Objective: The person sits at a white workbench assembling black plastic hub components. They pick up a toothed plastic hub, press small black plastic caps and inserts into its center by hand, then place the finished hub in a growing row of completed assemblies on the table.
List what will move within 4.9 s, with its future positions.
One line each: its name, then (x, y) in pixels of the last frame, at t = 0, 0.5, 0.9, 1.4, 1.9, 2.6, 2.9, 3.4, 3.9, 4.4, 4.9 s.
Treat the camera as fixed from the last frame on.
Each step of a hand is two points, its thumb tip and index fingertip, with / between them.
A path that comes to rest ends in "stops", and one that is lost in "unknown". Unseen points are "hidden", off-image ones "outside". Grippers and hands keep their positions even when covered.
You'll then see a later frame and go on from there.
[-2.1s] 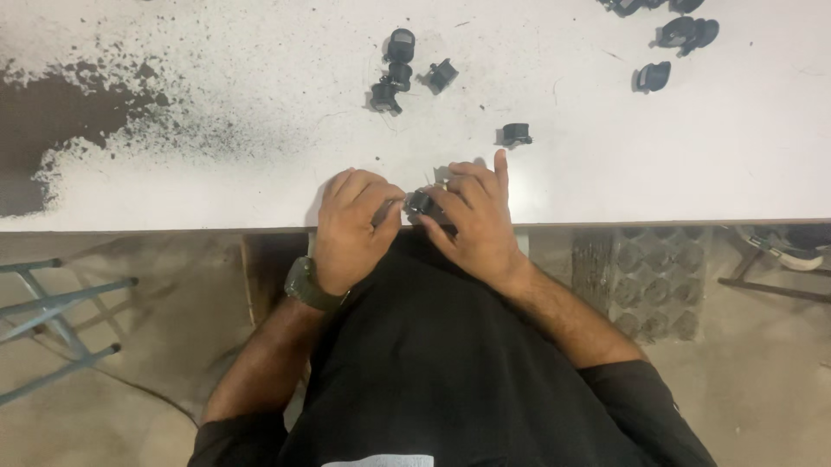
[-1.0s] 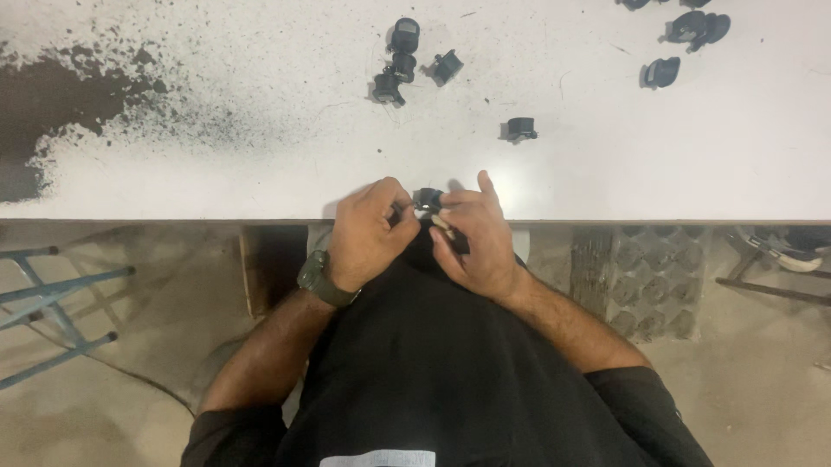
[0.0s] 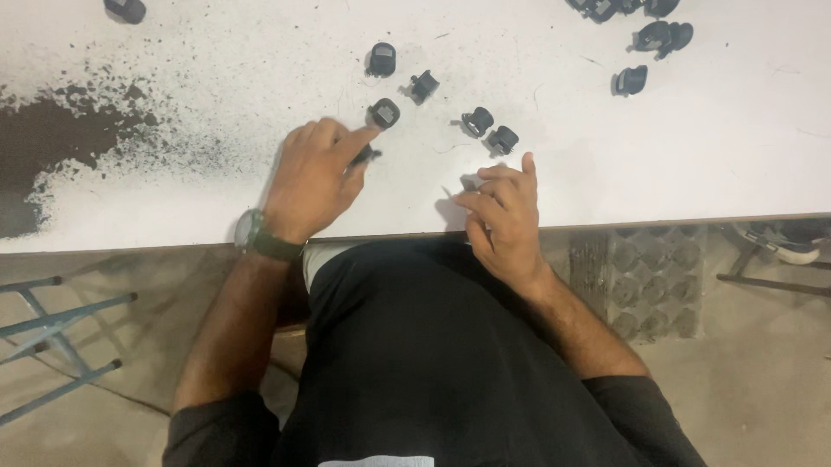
small black plastic cap: (362, 154) (413, 211) (424, 210) (423, 210) (423, 211) (414, 212) (415, 210) (418, 212) (420, 215) (427, 216) (426, 218)
small blade with taped grip: (467, 191) (438, 189) (450, 194) (441, 238) (440, 244) (446, 206) (448, 189) (438, 189) (441, 188) (444, 244) (446, 249)
left hand: (358, 172)/(372, 140) (390, 223)/(410, 179) (412, 228)/(409, 220) (407, 228)/(405, 224) (410, 226)/(407, 226) (399, 227)/(403, 222) (394, 222)/(388, 194) (394, 224)/(394, 219) (403, 218)/(401, 216) (412, 225)/(405, 220) (415, 225)/(406, 222)
right hand: (475, 212)/(458, 201) (422, 228)/(428, 203) (430, 231)/(441, 210) (435, 239)/(435, 224) (431, 240)/(430, 230) (424, 232)/(418, 230) (438, 219)/(435, 200) (418, 231)/(426, 205) (427, 230)/(427, 202) (436, 242)/(439, 230) (436, 243)/(433, 234)

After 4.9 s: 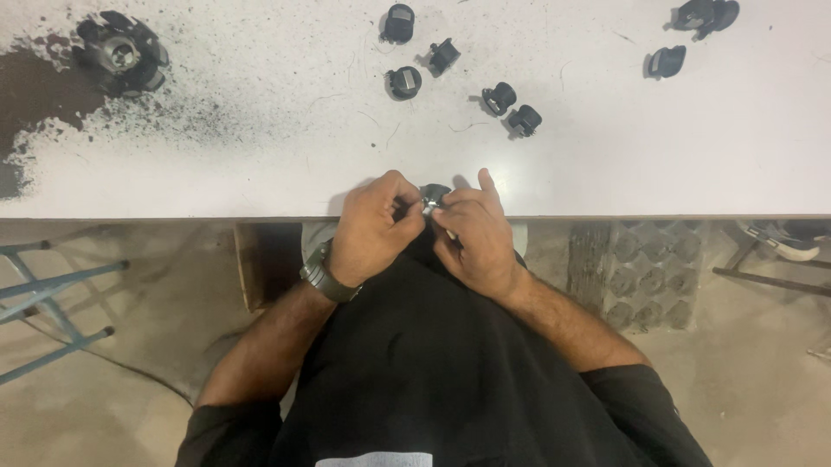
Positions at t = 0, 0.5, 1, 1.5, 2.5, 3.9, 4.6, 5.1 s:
small black plastic cap: (434, 198) (514, 128) stops
small black plastic cap: (404, 82) (395, 103) (426, 189) (430, 188) (430, 192) (425, 190) stops
small blade with taped grip: (451, 232) (479, 178) (453, 165) (479, 165) (462, 169) (443, 224) hidden hidden
left hand: (420, 205)/(411, 202) (410, 119)/(399, 92) (419, 208)/(427, 173) (417, 198)/(416, 187) (411, 210)/(412, 194) (416, 203)/(415, 196) (408, 205)/(410, 198) (405, 201)/(408, 196)
right hand: (441, 225)/(439, 216) (479, 197)/(469, 187) (431, 206)/(439, 177) (450, 213)/(463, 180) (435, 215)/(449, 187) (438, 220)/(436, 209) (435, 214)/(432, 212) (429, 209)/(424, 203)

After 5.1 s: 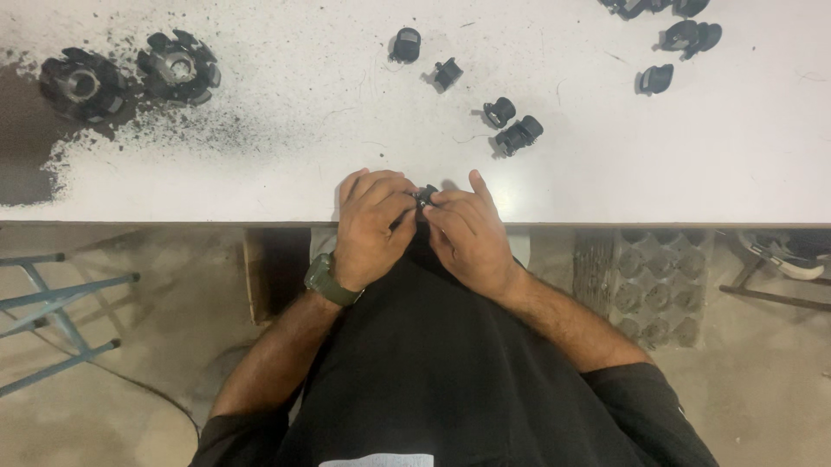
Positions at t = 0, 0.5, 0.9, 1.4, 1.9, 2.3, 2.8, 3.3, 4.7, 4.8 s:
small black plastic cap: (425, 198) (425, 198) (427, 202) (427, 207) (430, 205) (436, 205) (436, 206) (493, 162) (501, 157) (501, 157)
small black plastic cap: (445, 74) (445, 74) (445, 74) (445, 74) (445, 74) (445, 74) (445, 74) (445, 74) (435, 196) (435, 196)
small blade with taped grip: hidden (456, 172) (450, 179) (444, 183) (458, 180) (447, 237) (449, 238) (492, 195) (456, 172) (455, 173)
left hand: (411, 212)/(413, 206) (403, 201)/(398, 189) (407, 206)/(407, 201) (409, 210)/(411, 203) (410, 207)/(415, 207) (420, 209)/(422, 209) (419, 211)/(420, 209) (435, 150)/(426, 134) (414, 208)/(419, 196) (412, 210)/(418, 196)
right hand: (433, 220)/(429, 213) (430, 223)/(441, 187) (431, 220)/(440, 194) (429, 227)/(438, 199) (439, 225)/(449, 195) (438, 233)/(443, 220) (437, 234)/(440, 223) (485, 192)/(487, 180) (434, 214)/(445, 185) (433, 217)/(444, 186)

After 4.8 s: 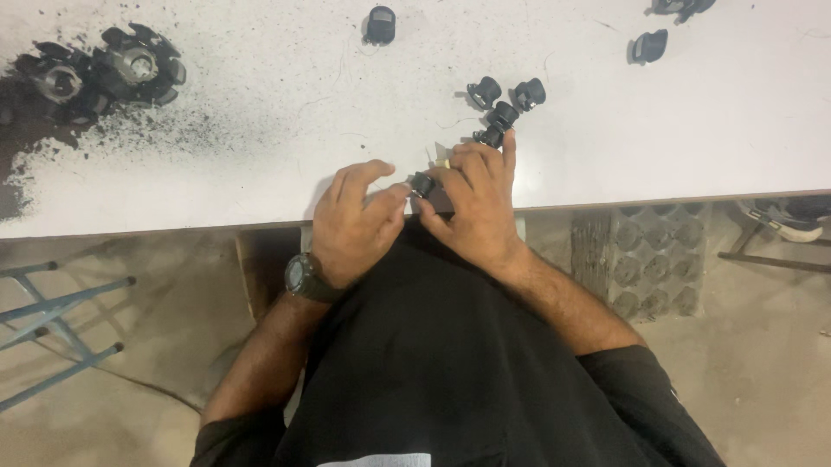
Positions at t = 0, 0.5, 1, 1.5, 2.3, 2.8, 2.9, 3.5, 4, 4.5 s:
small black plastic cap: (422, 184) (416, 188) (416, 186) (412, 185) (411, 191) (417, 189) (419, 187) (413, 201) stops
small blade with taped grip: (441, 158) (437, 159) (434, 210) (436, 218) (436, 205) (437, 196) (440, 184) (426, 178) (421, 179) (439, 178)
left hand: (399, 200)/(404, 186) (387, 228)/(392, 221) (401, 203)/(399, 192) (400, 209)/(402, 206) (400, 206)/(398, 199) (395, 204)/(382, 184) (398, 206)/(387, 172) (393, 207)/(391, 204) (396, 213)/(394, 208) (396, 213)/(385, 211)
right hand: (422, 205)/(431, 173) (418, 205)/(427, 175) (434, 217)/(440, 203) (429, 214)/(427, 204) (425, 219)/(428, 219) (434, 215)/(429, 211) (452, 199)/(436, 191) (415, 220)/(422, 191) (411, 224)/(419, 196) (427, 210)/(432, 194)

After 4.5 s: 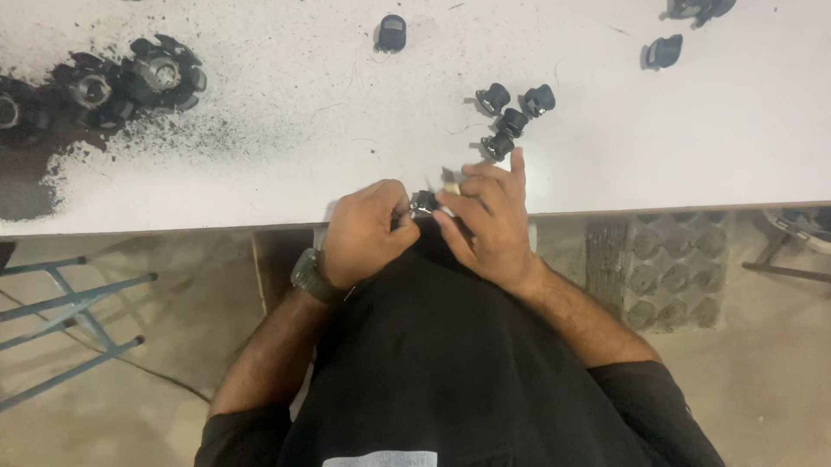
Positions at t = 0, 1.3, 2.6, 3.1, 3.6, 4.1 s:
small black plastic cap: (423, 202) (466, 113) stops
small black plastic cap: (391, 34) (394, 83) (433, 188) stops
small blade with taped grip: (451, 183) (470, 154) (456, 219) stops
left hand: (407, 217)/(397, 214) (414, 89)/(416, 77) (421, 204)/(419, 197) stops
right hand: (438, 215)/(443, 198) (458, 184)/(453, 165) (447, 218)/(446, 203) stops

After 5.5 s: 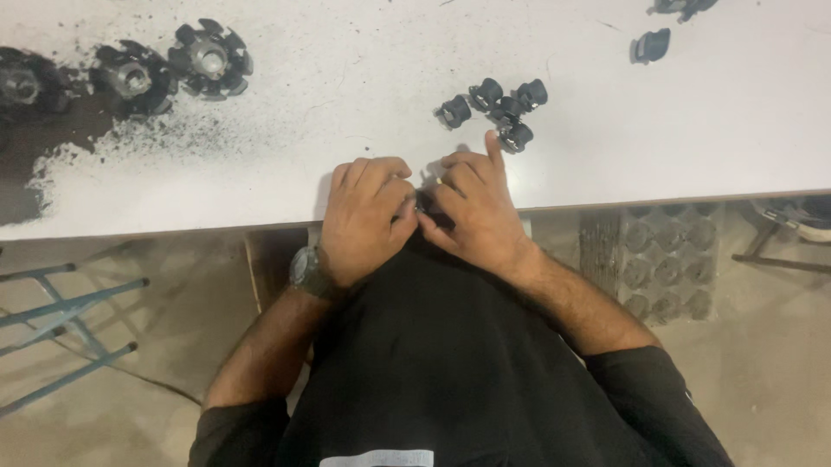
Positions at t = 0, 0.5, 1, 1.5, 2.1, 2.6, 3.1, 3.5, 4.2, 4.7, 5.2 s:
small black plastic cap: outside outside outside outside outside (386, 104) (428, 161) (423, 168) stops
small blade with taped grip: (436, 173) (443, 224) (447, 225) (552, 134) (486, 111) (510, 115) (455, 142) (459, 150) (444, 205) (445, 206) hidden
left hand: (407, 203)/(405, 197) (411, 206)/(401, 205) (414, 209)/(404, 206) (523, 160)/(532, 75) outside (396, 119)/(376, 92) (403, 189)/(435, 150) (413, 185)/(410, 177) (411, 192)/(409, 191) stops
right hand: (423, 217)/(430, 194) (435, 221)/(438, 208) (439, 221)/(436, 211) (548, 140)/(565, 127) (481, 128)/(482, 121) (500, 134)/(505, 122) (433, 190)/(446, 153) (440, 189)/(446, 168) (436, 202)/(436, 188) (436, 205)/(437, 194) (435, 201)/(429, 196)

